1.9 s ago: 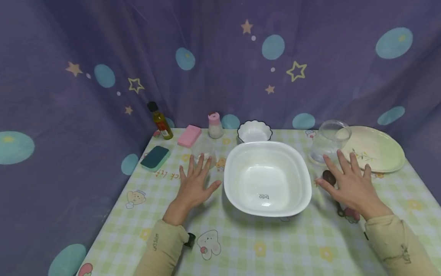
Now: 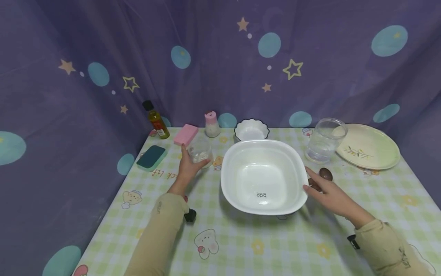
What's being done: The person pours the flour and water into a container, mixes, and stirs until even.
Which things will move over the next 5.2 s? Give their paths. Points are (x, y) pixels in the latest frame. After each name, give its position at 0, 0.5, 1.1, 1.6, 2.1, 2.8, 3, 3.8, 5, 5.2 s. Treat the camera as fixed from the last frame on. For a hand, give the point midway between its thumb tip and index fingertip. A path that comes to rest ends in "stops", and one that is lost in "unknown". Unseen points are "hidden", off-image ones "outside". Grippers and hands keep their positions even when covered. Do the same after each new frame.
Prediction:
small clear plastic flour cup: (200, 151) (200, 152) (201, 145) (207, 143) (223, 142) (241, 146) (244, 148) (251, 152) (254, 156) (254, 157)
left hand: (190, 151) (195, 150) (196, 145) (201, 143) (215, 143) (231, 146) (234, 146) (244, 146) (250, 152) (250, 154)

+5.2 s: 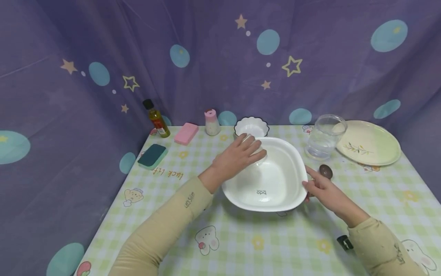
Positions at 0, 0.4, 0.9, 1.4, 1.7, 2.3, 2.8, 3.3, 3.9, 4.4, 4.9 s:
small clear plastic flour cup: (253, 154) (254, 156) (255, 156) (252, 156) (249, 151) (220, 134) (201, 141) (201, 148) stops
left hand: (249, 151) (252, 153) (254, 156) (248, 155) (242, 150) (214, 132) (196, 139) (195, 146) (193, 149) (192, 149) (222, 170)

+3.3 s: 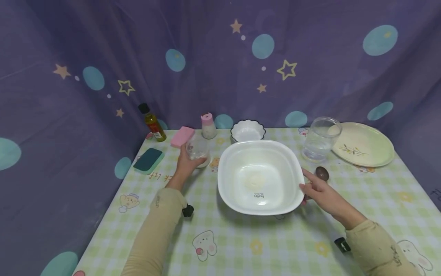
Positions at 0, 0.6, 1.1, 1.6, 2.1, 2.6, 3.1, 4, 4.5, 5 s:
left hand: (191, 149) (190, 152) (188, 153) (219, 174) (224, 181) stops
right hand: (292, 175) (292, 175) (292, 175) (293, 175) (294, 175) (308, 166) (330, 144) (317, 135) (317, 136) (312, 136)

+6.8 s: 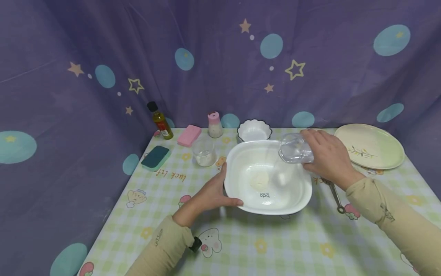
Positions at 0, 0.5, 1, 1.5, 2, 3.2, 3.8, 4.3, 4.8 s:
large clear plastic water cup: (296, 148) (295, 147) (294, 147) (294, 146) (294, 147) (297, 144) (319, 130) (325, 137) (330, 139)
right hand: (299, 148) (298, 147) (297, 146) (297, 146) (297, 147) (297, 144) (315, 129) (321, 131) (325, 136)

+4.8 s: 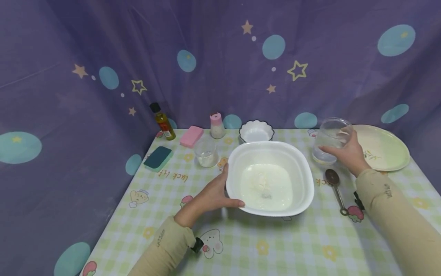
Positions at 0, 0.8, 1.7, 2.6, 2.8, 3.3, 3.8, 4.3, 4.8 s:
dark brown spoon: (337, 191) (337, 191) (337, 191) (333, 190) (332, 188) (340, 167) (326, 152) (301, 158) (288, 167)
right hand: (328, 137) (336, 151) (336, 201) (337, 209) (338, 208) (343, 188) (335, 169) (314, 168) (300, 171)

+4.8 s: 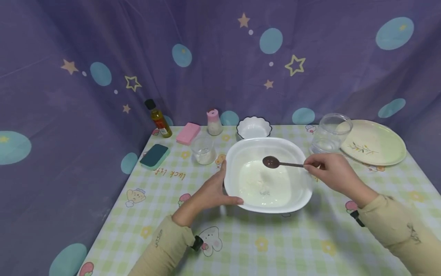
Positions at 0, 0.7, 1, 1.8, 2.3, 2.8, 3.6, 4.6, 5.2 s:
dark brown spoon: (287, 164) (270, 180) (269, 179) (275, 165) (289, 168) (287, 180) (268, 173) (292, 172) (286, 188)
right hand: (299, 168) (276, 177) (272, 175) (279, 163) (292, 166) (292, 175) (273, 173) (296, 171) (292, 183)

